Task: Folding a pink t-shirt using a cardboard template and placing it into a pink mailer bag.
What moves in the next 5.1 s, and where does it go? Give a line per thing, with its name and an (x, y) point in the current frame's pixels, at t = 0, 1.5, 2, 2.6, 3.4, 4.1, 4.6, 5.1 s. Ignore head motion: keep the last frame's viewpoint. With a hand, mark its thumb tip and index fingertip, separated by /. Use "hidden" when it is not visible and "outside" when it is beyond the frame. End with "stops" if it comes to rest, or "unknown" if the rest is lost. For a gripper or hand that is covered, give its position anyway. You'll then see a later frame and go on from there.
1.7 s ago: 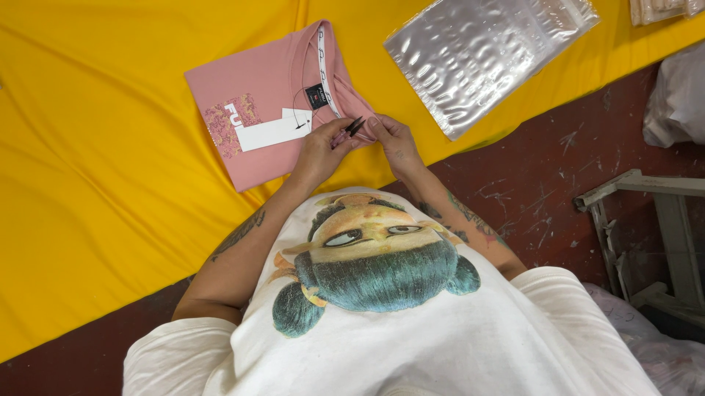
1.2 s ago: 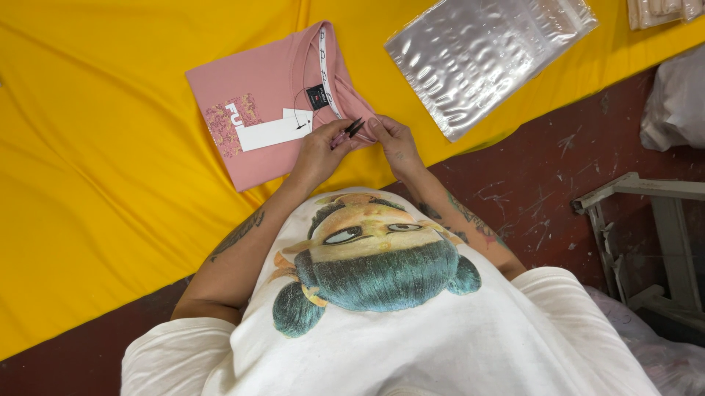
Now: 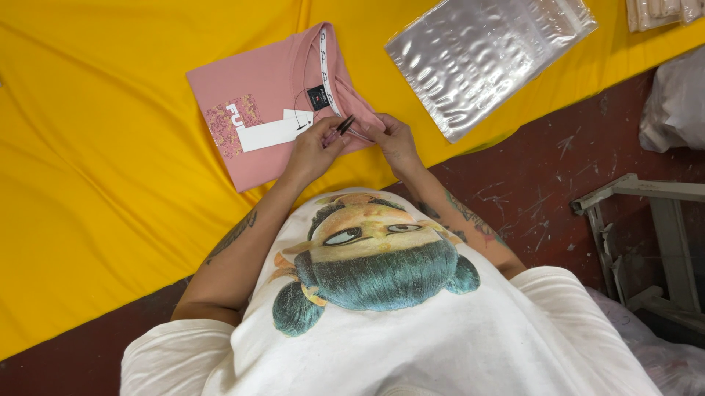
pink thread snips with black blades: (339, 130) (357, 108) (355, 110) (331, 142) (337, 139) (341, 138) stops
left hand: (347, 140)/(346, 121) (354, 120)/(364, 111) (355, 123)/(365, 112) (326, 144)/(337, 132) (334, 150)/(338, 133) (340, 151)/(339, 133) (338, 150)/(341, 132) (342, 149)/(345, 129)
right hand: (363, 123)/(360, 115) (372, 124)/(369, 121) (366, 125)/(367, 117) (353, 148)/(345, 145) (361, 146)/(351, 139) stops

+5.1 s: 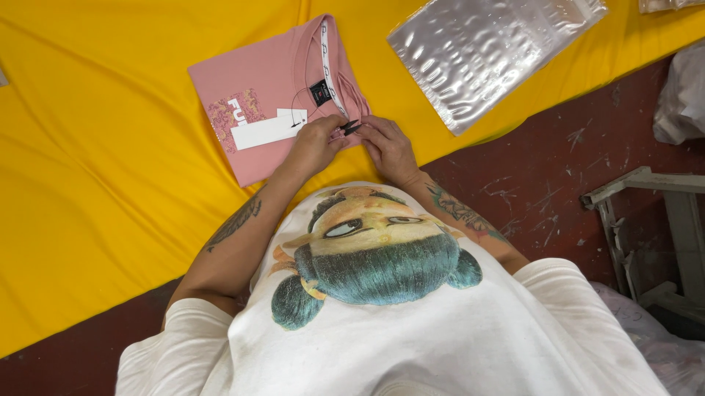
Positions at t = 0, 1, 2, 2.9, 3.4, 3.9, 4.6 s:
pink thread snips with black blades: (345, 130) (333, 112) (360, 89) (357, 92) (354, 99) (347, 116) (347, 125)
left hand: (345, 141)/(347, 121) (341, 124)/(342, 107) (361, 98)/(366, 88) (357, 105)/(362, 87) (354, 109)/(359, 96) (358, 120)/(356, 106) (353, 134)/(354, 116)
right hand: (364, 138)/(356, 131) (378, 117)/(384, 115) (376, 108)/(372, 104) (371, 110)/(371, 105) (364, 110)/(372, 105) (364, 112)/(369, 118) (367, 115)/(369, 120)

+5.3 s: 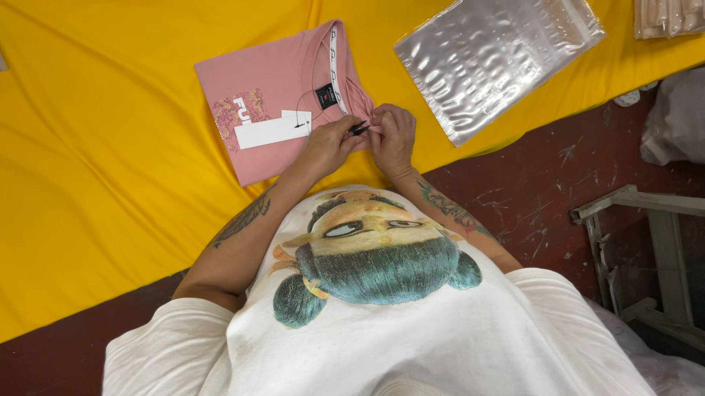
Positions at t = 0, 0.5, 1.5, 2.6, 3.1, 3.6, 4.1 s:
pink thread snips with black blades: (355, 130) (354, 129) (366, 94) (360, 107) (359, 117) (355, 127) (356, 122)
left hand: (359, 137)/(361, 121) (360, 135)/(361, 119) (365, 103)/(373, 92) (362, 119)/(369, 97) (358, 128)/(366, 110) (354, 135)/(360, 118) (354, 131)/(360, 115)
right hand: (371, 123)/(375, 126) (369, 122)/(374, 128) (390, 101)/(380, 122) (373, 116)/(374, 115) (373, 120)/(376, 119) stops

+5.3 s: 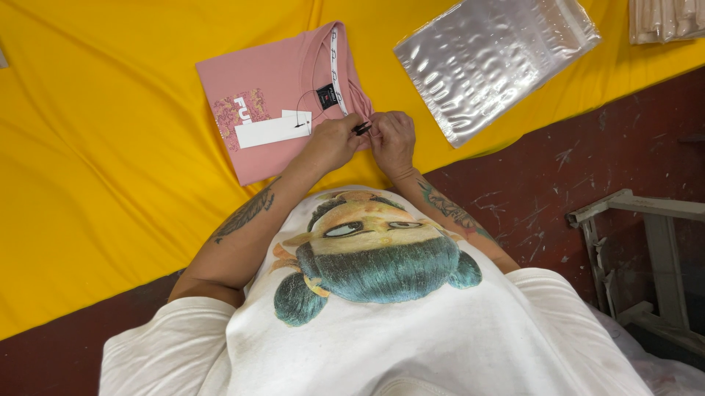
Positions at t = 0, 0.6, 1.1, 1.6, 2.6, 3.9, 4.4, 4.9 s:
pink thread snips with black blades: (358, 130) (357, 130) (357, 132) (359, 129) (347, 110) (359, 127) (357, 131) (366, 102)
left hand: (361, 139)/(363, 124) (361, 141)/(363, 126) (363, 142)/(363, 124) (366, 141)/(365, 122) (358, 123)/(356, 103) (364, 136)/(367, 117) (361, 139)/(365, 120) (363, 112)/(376, 90)
right hand: (373, 123)/(378, 138) (373, 123)/(378, 138) (373, 122)/(378, 136) (373, 123)/(378, 136) (384, 109)/(377, 111) (375, 123)/(376, 116) stops

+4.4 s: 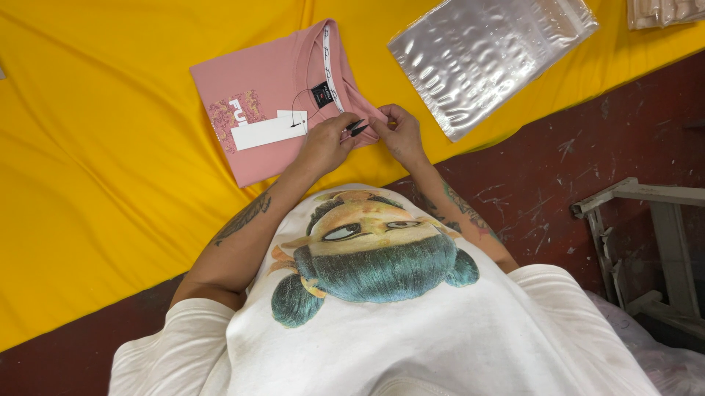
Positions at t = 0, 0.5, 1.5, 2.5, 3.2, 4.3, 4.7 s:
pink thread snips with black blades: (351, 130) (359, 101) (363, 107) (350, 133) stops
left hand: (356, 139)/(359, 118) (356, 111)/(369, 88) (357, 119)/(368, 103) (354, 139)/(356, 122) stops
right hand: (372, 120)/(375, 116) (370, 120)/(374, 114) (374, 119)/(374, 115) (366, 125)/(368, 130) (365, 125)/(372, 136) (360, 127)/(370, 138) (359, 127)/(368, 138)

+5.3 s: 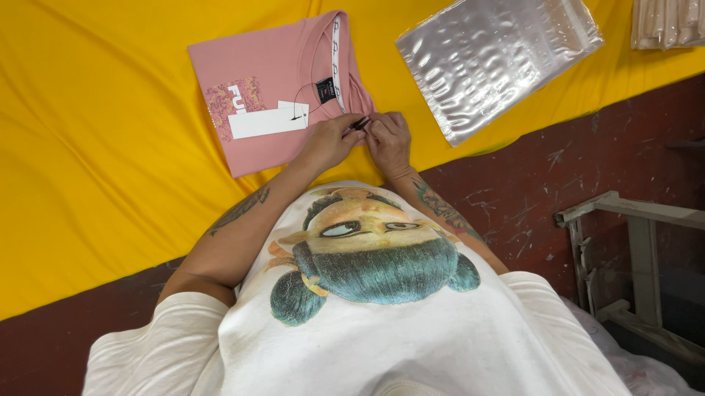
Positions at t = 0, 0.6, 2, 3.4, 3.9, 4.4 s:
pink thread snips with black blades: (356, 125) (352, 119) hidden (116, 97) stops
left hand: (360, 131)/(362, 116) (358, 126)/(362, 106) (221, 75)/(208, 48) (354, 123)/(355, 116) (377, 114)/(370, 99) (341, 60)/(332, 55)
right hand: (366, 123)/(372, 134) (389, 103)/(378, 110) (406, 100)/(399, 99) (339, 134)/(328, 119) (335, 111)/(324, 101) (336, 114)/(328, 73)

